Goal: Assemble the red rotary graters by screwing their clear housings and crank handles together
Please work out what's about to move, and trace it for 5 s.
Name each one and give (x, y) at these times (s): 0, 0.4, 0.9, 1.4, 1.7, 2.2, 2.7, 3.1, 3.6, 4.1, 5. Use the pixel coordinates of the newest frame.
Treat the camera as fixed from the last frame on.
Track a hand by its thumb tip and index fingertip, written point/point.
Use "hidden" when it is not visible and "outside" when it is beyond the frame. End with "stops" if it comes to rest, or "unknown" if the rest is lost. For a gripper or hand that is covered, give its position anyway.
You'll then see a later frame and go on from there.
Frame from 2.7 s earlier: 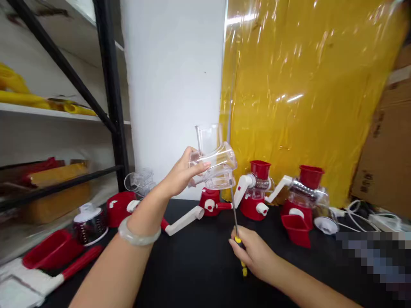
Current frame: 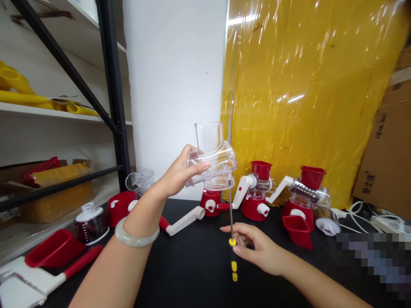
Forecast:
right hand: (230, 249)/(224, 238) (230, 248)/(224, 237) (226, 254)/(229, 250) (227, 264)/(231, 247) (227, 255)/(229, 251) (229, 263)/(234, 251) (219, 260)/(234, 249) (227, 253)/(224, 246) (223, 257)/(230, 250) (223, 263)/(233, 247) (225, 262)/(224, 239)

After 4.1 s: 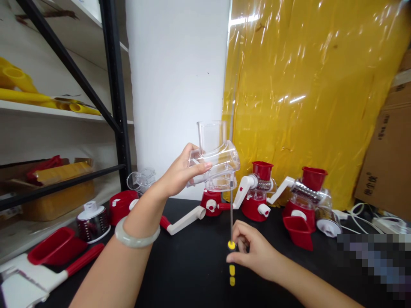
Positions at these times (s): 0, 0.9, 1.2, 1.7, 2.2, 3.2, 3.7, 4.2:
right hand: (224, 263)/(234, 247) (226, 261)/(225, 239) (224, 267)/(231, 249) (226, 262)/(224, 240) (229, 255)/(221, 239) (222, 271)/(231, 251) (221, 286)/(228, 258) (227, 281)/(227, 256)

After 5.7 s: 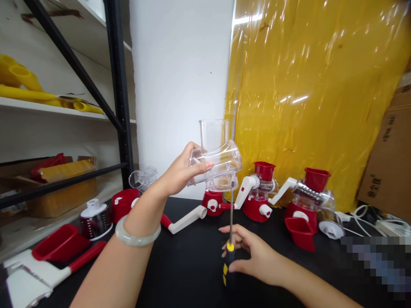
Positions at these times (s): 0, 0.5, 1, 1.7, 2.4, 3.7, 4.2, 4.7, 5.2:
right hand: (228, 277)/(221, 233) (230, 279)/(221, 235) (233, 272)/(220, 233) (230, 293)/(219, 234) (229, 289)/(221, 233) (227, 284)/(222, 237) (230, 279)/(232, 263) (230, 270)/(228, 258) (227, 271)/(231, 255)

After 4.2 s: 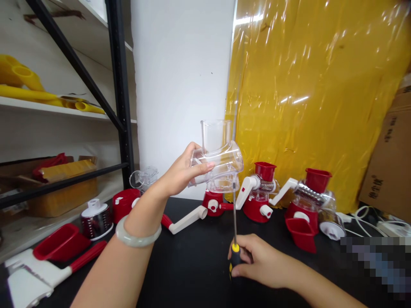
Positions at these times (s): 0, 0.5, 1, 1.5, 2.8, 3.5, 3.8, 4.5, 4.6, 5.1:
clear plastic grater housing: (218, 157) (217, 157) (218, 157) (214, 155) (209, 215) (213, 223) (212, 223) (214, 222) (214, 222) (210, 216)
black and yellow screwdriver: (235, 235) (233, 235) (232, 237) (234, 235) (226, 246) (231, 258) stops
left hand: (216, 164)/(207, 157) (215, 163)/(206, 156) (214, 164)/(205, 157) (211, 162)/(202, 154) (204, 205)/(211, 217) (210, 217)/(219, 230) (213, 220)/(216, 230) (215, 222)/(213, 231) (218, 223)/(213, 233) (220, 240)/(206, 213)
right hand: (231, 279)/(233, 263) (231, 271)/(228, 258) (227, 271)/(231, 256) (226, 268)/(231, 258) (237, 235)/(236, 213) (232, 241)/(229, 213) (232, 241)/(229, 216) (236, 245)/(228, 218) (242, 237)/(232, 216) (253, 212)/(228, 212)

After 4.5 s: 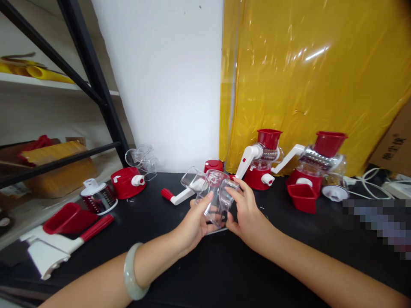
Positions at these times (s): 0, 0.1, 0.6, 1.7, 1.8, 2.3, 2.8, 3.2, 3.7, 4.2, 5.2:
clear plastic grater housing: (211, 193) (211, 193) (206, 188) (211, 189) (211, 190) (211, 198) (214, 202) (214, 202) (202, 189) (210, 181) (208, 176)
left hand: (212, 193)/(210, 201) (215, 194)/(211, 203) (216, 210)/(201, 186) (210, 214)/(206, 180) (210, 216)/(207, 180) (208, 222)/(205, 184) (211, 221)/(210, 182) (218, 233)/(217, 191) (210, 207)/(201, 175) (209, 191)/(202, 182) unknown
right hand: (234, 212)/(225, 189) (240, 205)/(229, 186) (251, 182)/(226, 183) (252, 186)/(226, 193) (251, 188)/(226, 194) (245, 197)/(226, 197) (251, 202)/(225, 199) (258, 200)/(226, 204) (246, 184)/(224, 193) (241, 194)/(234, 182) (264, 148)/(248, 143)

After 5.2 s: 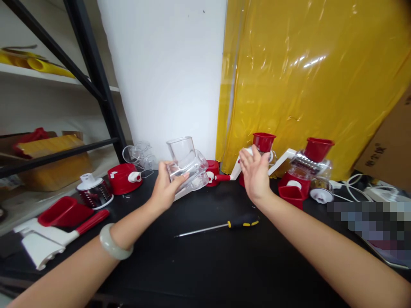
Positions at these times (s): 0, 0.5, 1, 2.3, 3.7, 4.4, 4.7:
clear plastic grater housing: (203, 175) (202, 173) (196, 171) (175, 168) stops
black and yellow screwdriver: (218, 227) (218, 227) (217, 225) (237, 191) (231, 193) (230, 196) (229, 196)
right hand: (257, 151)/(243, 145) (256, 150)/(240, 144) (232, 237)/(228, 220) (249, 202)/(248, 198) (244, 206)/(238, 199) (239, 208)/(240, 207) (238, 208)/(236, 209)

